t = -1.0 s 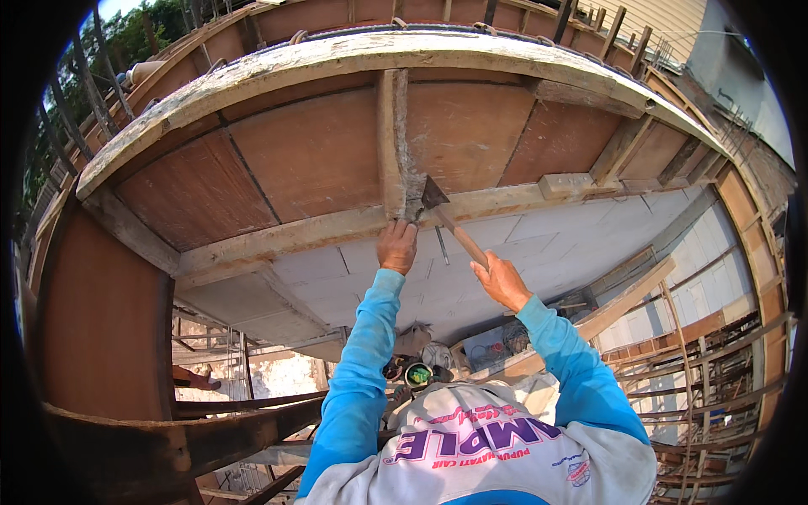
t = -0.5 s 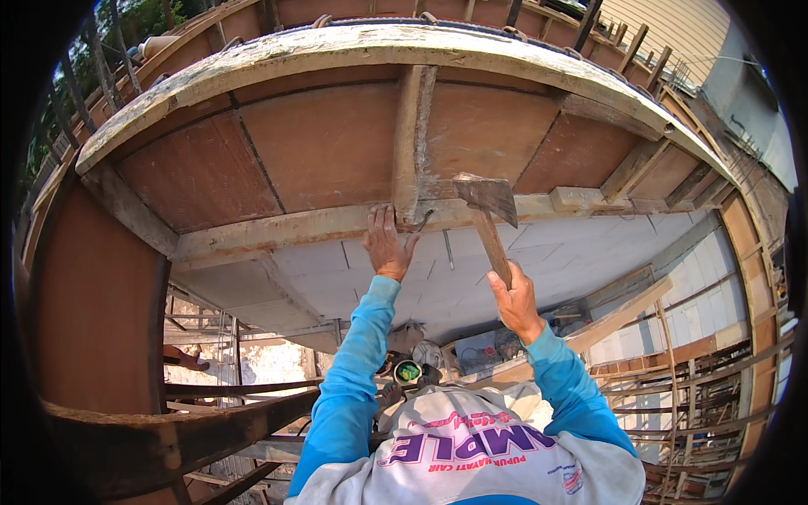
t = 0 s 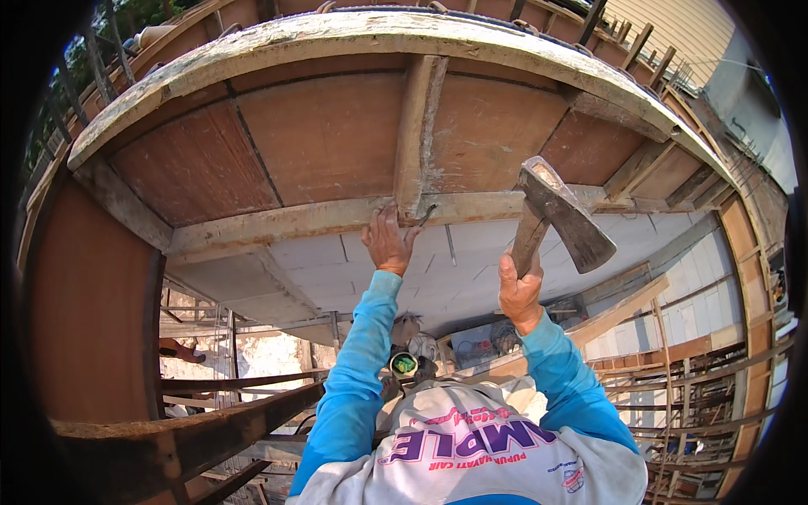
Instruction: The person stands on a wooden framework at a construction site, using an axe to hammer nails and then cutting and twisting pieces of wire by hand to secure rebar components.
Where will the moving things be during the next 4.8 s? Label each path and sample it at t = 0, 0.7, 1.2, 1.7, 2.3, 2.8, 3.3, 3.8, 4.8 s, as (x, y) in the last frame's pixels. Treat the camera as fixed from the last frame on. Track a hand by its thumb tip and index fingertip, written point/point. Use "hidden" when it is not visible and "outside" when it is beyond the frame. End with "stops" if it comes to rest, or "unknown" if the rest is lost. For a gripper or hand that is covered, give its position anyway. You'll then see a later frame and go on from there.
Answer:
axe with wooden handle: (535, 225) (453, 227) (543, 224) (499, 211) (492, 210) (512, 219) (458, 228) (480, 221) (506, 362)
left hand: (423, 229)/(394, 205) (421, 227)/(395, 202) (422, 230)/(395, 205) (425, 230)/(397, 204) (418, 230)/(391, 207) (421, 230)/(393, 207) (422, 228)/(395, 204) (417, 227)/(390, 204) (403, 220)/(419, 219)
right hand: (502, 259)/(507, 255) (479, 259)/(493, 260) (505, 270)/(505, 267) (496, 256)/(492, 269) (495, 248)/(498, 266) (490, 262)/(495, 262) (483, 259)/(492, 265) (492, 262)/(497, 277) (508, 382)/(510, 385)

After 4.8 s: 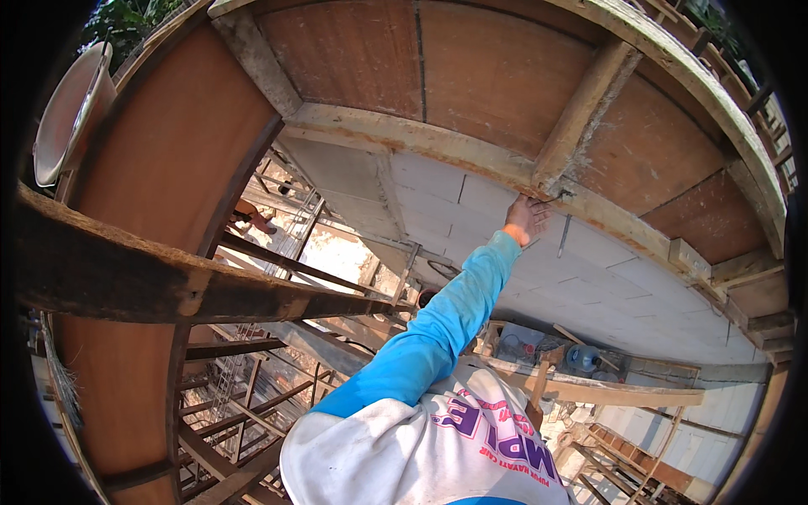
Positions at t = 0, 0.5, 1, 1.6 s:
axe with wooden handle: (543, 374) (535, 385) (527, 370) (536, 338)
left hand: (531, 190)/(545, 197) (536, 187)/(539, 190) (512, 197)/(519, 204) (500, 223)/(496, 219)
right hand: (533, 393)/(532, 397) (524, 411)/(523, 417) (507, 406)/(510, 411) (531, 365)/(533, 368)

